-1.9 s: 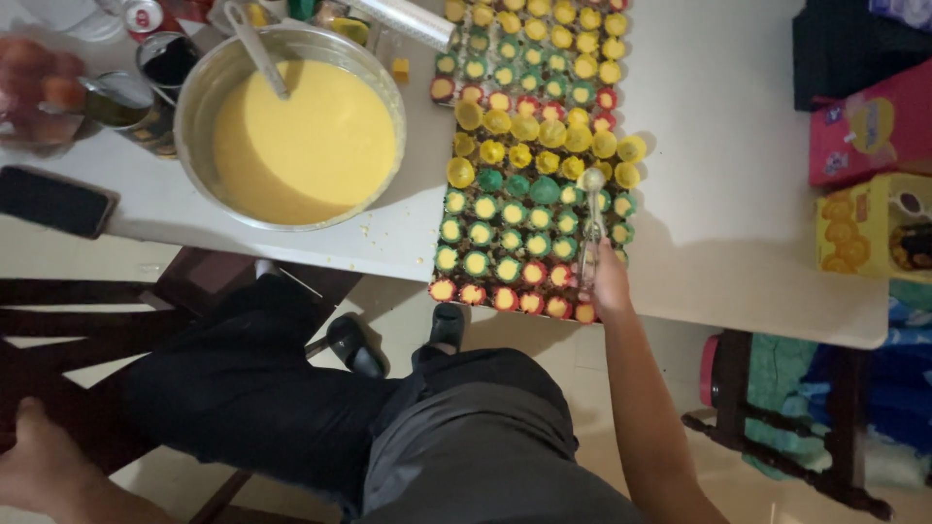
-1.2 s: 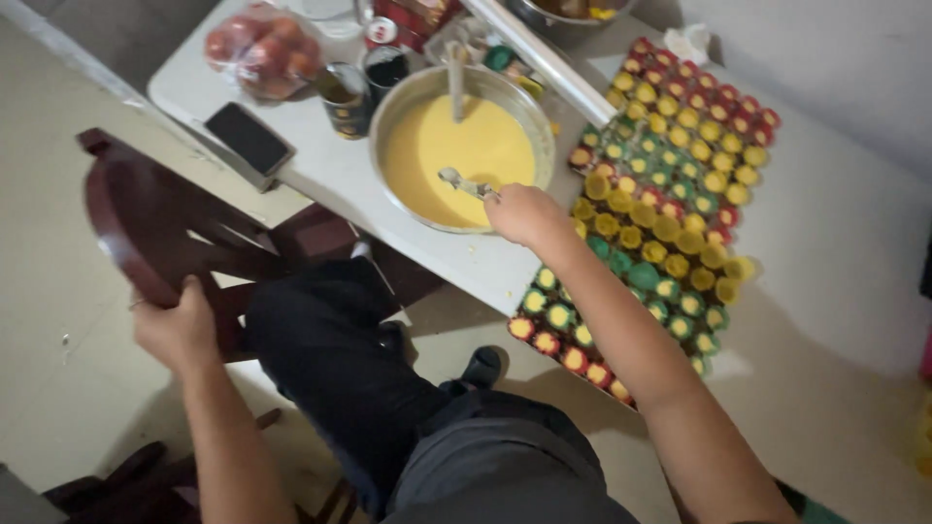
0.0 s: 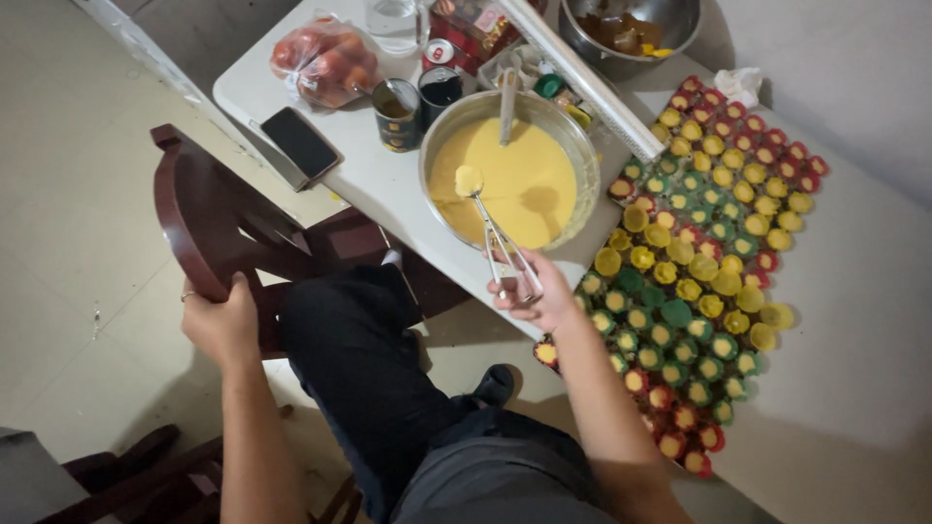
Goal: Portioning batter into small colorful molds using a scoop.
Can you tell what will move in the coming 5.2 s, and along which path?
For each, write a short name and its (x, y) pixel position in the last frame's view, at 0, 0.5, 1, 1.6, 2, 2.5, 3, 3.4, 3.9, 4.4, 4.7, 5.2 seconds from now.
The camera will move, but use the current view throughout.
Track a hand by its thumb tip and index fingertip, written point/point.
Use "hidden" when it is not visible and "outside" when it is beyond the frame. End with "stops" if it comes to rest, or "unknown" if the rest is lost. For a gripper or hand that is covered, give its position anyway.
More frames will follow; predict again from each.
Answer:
metal batter scoop: (492, 236) (487, 266) (493, 265) (484, 273) (494, 270) (495, 271) (496, 272) (500, 272) (503, 276) stops
right hand: (517, 252)/(481, 259) (507, 288)/(475, 284) (502, 290)/(481, 282) (490, 297)/(473, 291) (501, 296)/(482, 289) (502, 295)/(485, 288) (493, 307)/(487, 290) (492, 317)/(486, 289) (494, 319)/(492, 292) (496, 321)/(493, 294) (496, 321)/(492, 295) (515, 305)/(490, 297)

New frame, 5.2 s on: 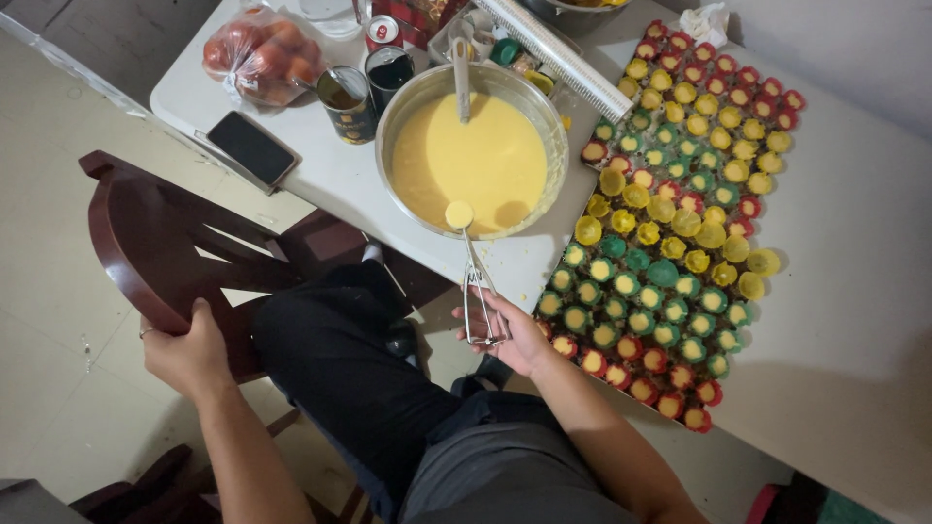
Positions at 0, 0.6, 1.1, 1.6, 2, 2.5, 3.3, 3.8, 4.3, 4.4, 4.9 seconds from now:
metal batter scoop: (473, 269) (478, 269) (489, 271) (559, 281) (661, 313) (672, 314) stops
left hand: (199, 309)/(172, 301) (197, 305)/(167, 296) (200, 309)/(168, 298) (196, 319)/(158, 300) (187, 305)/(157, 295) (180, 307)/(152, 295) (184, 310)/(155, 299) stops
right hand: (491, 292)/(467, 287) (487, 298)/(468, 289) (483, 322)/(479, 291) (583, 308)/(543, 303) (686, 339)/(643, 329) (680, 335)/(657, 339) stops

